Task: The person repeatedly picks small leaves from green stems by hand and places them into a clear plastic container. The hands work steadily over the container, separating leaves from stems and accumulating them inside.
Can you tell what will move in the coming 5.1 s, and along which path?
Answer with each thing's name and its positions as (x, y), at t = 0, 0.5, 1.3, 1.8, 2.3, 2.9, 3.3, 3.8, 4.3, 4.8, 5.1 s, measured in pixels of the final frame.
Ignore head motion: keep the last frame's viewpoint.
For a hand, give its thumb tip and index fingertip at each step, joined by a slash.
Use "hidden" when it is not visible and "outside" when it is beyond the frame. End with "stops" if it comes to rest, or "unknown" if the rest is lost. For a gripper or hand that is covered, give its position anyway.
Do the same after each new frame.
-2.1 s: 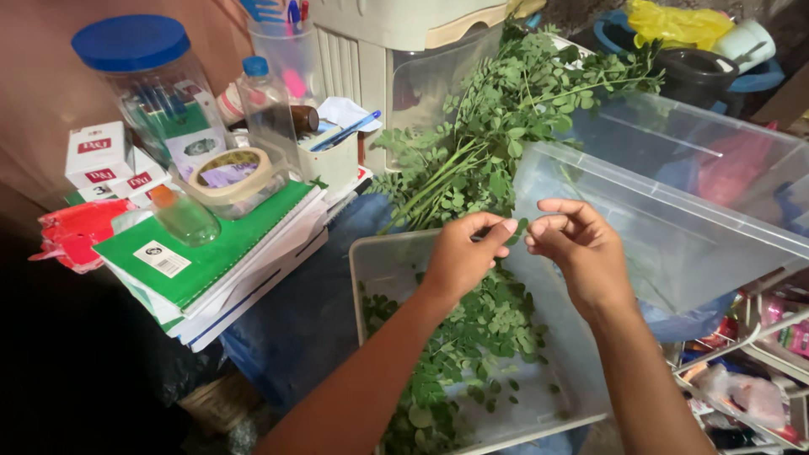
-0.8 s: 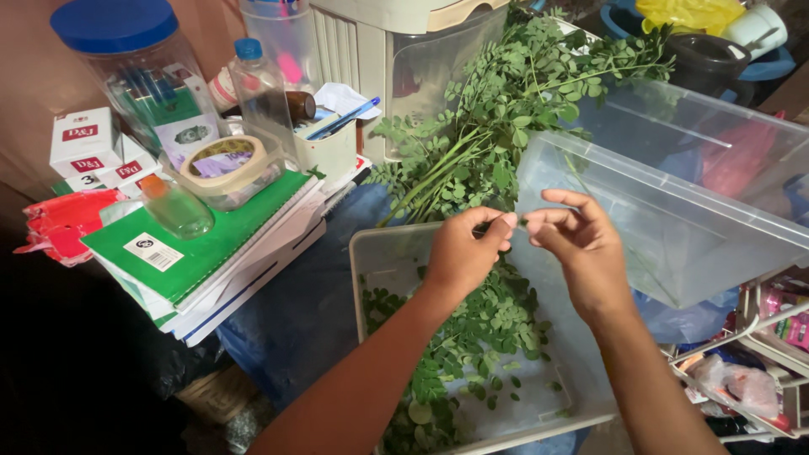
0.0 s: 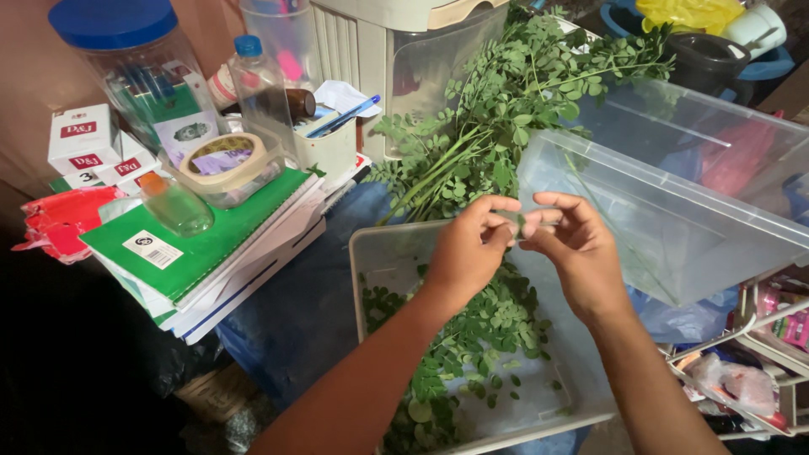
small green leaf sprig: (520, 229) (530, 239) (526, 241) (527, 240) (524, 237) (572, 190) hidden hidden hidden hidden hidden
left hand: (508, 228)/(514, 206) (512, 231)/(515, 200) (488, 214)/(488, 190) (516, 233)/(519, 229) (505, 220)/(500, 215) (557, 178)/(555, 175) (624, 119)/(625, 118) (551, 186)/(552, 178) (486, 286)/(486, 275) (474, 284)/(476, 278) (483, 280)/(487, 276)
right hand: (533, 233)/(539, 201) (548, 223)/(545, 199) (537, 233)/(545, 202) (539, 234)/(545, 203) (539, 234)/(543, 206) (608, 197)/(607, 183) (652, 183)/(656, 163) (587, 196)/(575, 177) (543, 231)/(531, 215) stops

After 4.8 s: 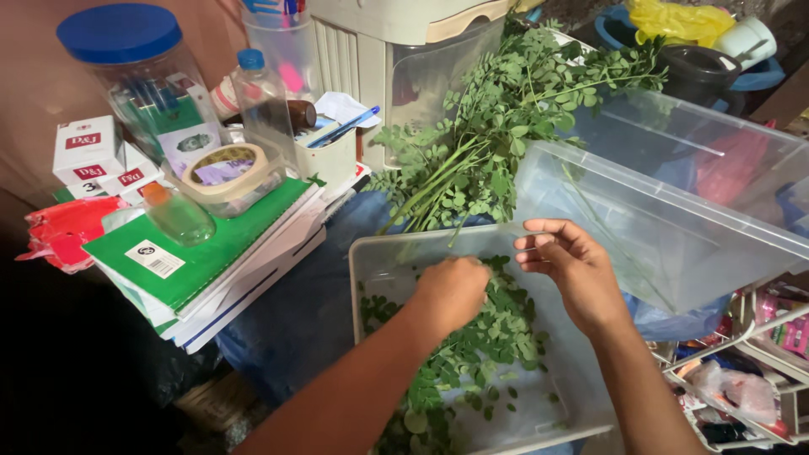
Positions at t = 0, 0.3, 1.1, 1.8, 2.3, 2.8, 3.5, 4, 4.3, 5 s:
small green leaf sprig: hidden hidden hidden (517, 250) (514, 247) (515, 248) (528, 244) (520, 242) (520, 248) (540, 243)
left hand: (473, 295)/(476, 289) (483, 291)/(487, 287) (477, 286)/(481, 288) (495, 256)/(488, 250) (496, 256)/(487, 248) (523, 256)/(515, 234) (507, 251)/(505, 246) (509, 250)/(506, 244) (513, 255)/(512, 248) (513, 252)/(510, 251)
right hand: (541, 240)/(529, 227) (543, 239)/(530, 228) (557, 239)/(545, 224) (561, 238)/(550, 221) (547, 245)/(550, 224) (525, 253)/(525, 229) (550, 242)/(556, 223) (544, 244)/(543, 228) (531, 249)/(535, 223) (560, 236)/(571, 224)

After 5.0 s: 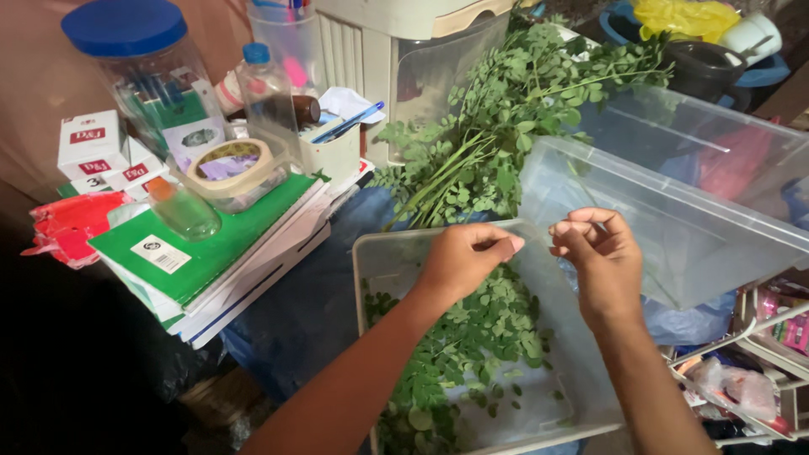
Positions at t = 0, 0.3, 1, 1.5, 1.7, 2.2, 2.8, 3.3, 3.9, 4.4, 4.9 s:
small green leaf sprig: (544, 236) (566, 217) hidden hidden hidden hidden hidden hidden hidden hidden hidden
small green leaf sprig: hidden hidden hidden hidden hidden (502, 263) (510, 252) (526, 240) (510, 256) (516, 245) (550, 241)
left hand: (517, 246)/(514, 245) (555, 250)/(546, 232) (621, 164)/(623, 142) (464, 278)/(467, 279) (456, 285)/(464, 284) (493, 269)/(492, 264) (500, 260)/(497, 254) (495, 253)/(490, 249) (501, 261)/(498, 257) (495, 260)/(495, 257) (543, 260)/(542, 263)
right hand: (564, 230)/(575, 218) (587, 213)/(596, 201) (688, 146)/(697, 126) (529, 230)/(515, 225) (524, 238)/(510, 234) (532, 246)/(519, 230) (521, 249)/(526, 216) (545, 236)/(554, 209) (519, 249)/(527, 215) (544, 235)/(555, 212) (565, 219)/(576, 194)

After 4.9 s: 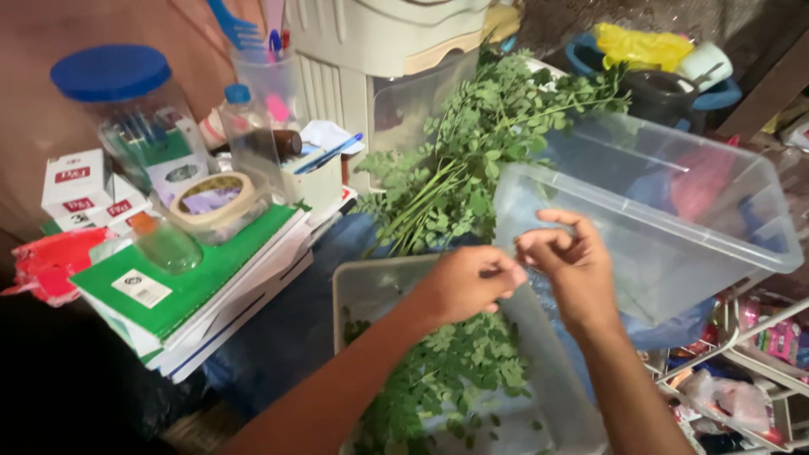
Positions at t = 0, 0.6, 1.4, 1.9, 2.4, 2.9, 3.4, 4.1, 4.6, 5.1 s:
small green leaf sprig: hidden hidden hidden (481, 289) (493, 274) (495, 269) (494, 269) (496, 271) (497, 273) (505, 256)
left hand: (516, 280)/(515, 283) (617, 201)/(610, 168) (473, 289)/(476, 289) (471, 295)/(472, 294) (487, 280)/(481, 270) (483, 270)/(480, 265) (491, 274)/(487, 263) (490, 270)/(487, 260) (490, 274)/(489, 269) (478, 265)/(478, 259)
right hand: (534, 240)/(543, 216) (646, 182)/(648, 166) (513, 254)/(497, 250) (508, 274)/(493, 254) (501, 266)/(504, 239) (510, 261)/(513, 240) (501, 269)/(505, 243) (504, 269)/(519, 244) (504, 267)/(518, 246) (526, 256)/(542, 244)

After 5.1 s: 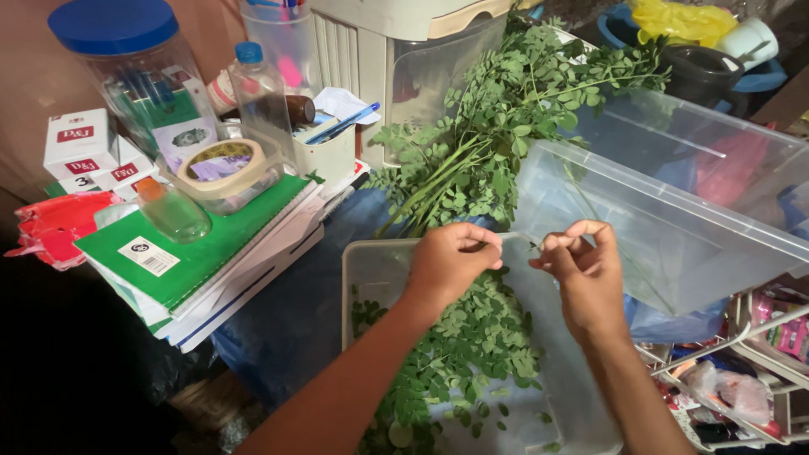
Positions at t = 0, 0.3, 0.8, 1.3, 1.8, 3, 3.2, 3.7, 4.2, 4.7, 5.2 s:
shallow clear plastic container: (469, 350) (469, 350) (469, 350) (469, 350) (469, 350) (485, 350) (498, 342) (493, 349) stops
small green leaf sprig: (528, 243) (527, 248) (522, 245) (541, 249) (689, 141) hidden hidden hidden hidden hidden hidden
large leafy green sprig: hidden hidden hidden hidden hidden hidden hidden hidden hidden (550, 259) (532, 229)
left hand: (499, 250)/(499, 244) (517, 251)/(509, 237) (504, 252)/(505, 244) (529, 253)/(523, 247) (669, 151)/(651, 134) (443, 211)/(454, 190) (465, 246)/(481, 235) (465, 327)/(455, 317) (458, 349)/(457, 331) (528, 262)/(526, 248) (515, 246)/(517, 242)
right hand: (551, 243)/(568, 232) (540, 247)/(558, 234) (543, 246)/(560, 238) (561, 239)/(574, 230) (719, 142)/(734, 145) (539, 286)/(531, 246) (548, 270)/(546, 238) (487, 339)/(471, 333) (512, 294)/(489, 276) (563, 250)/(556, 239) (588, 242)/(584, 220)

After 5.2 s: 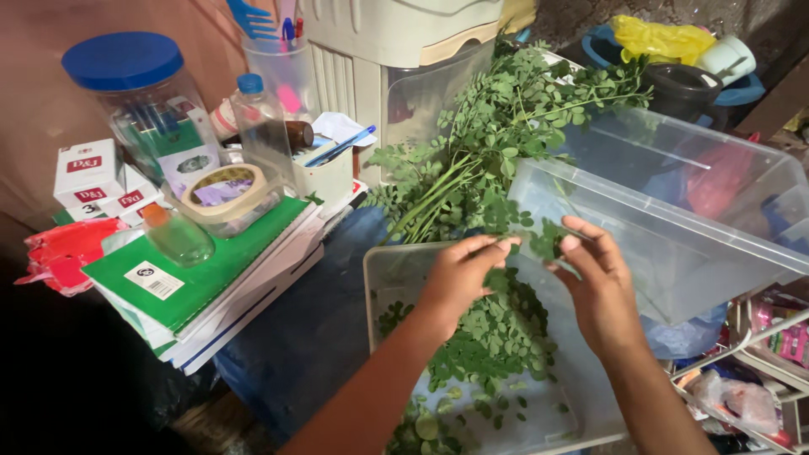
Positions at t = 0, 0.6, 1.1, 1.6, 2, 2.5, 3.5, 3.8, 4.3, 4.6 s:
large leafy green sprig: (518, 233) (480, 228) (457, 215) (436, 212) (468, 221) (464, 227) (483, 233) (480, 231) (468, 228) (455, 229)
left hand: (504, 250)/(506, 246) (500, 247)/(506, 249) (484, 230)/(486, 223) (452, 218)/(472, 219) (503, 250)/(504, 237) (503, 250)/(501, 240) (513, 271)/(507, 265) (507, 267)/(502, 265) (498, 261)/(498, 258) (500, 257)/(500, 253)
right hand: (571, 242)/(567, 222) (521, 271)/(513, 276) (528, 278)/(524, 283) (549, 260)/(547, 265) (533, 277)/(516, 261) (522, 277)/(511, 279) (522, 276)/(519, 275) (527, 275)/(518, 274) (538, 265)/(528, 264) (532, 267)/(527, 260)

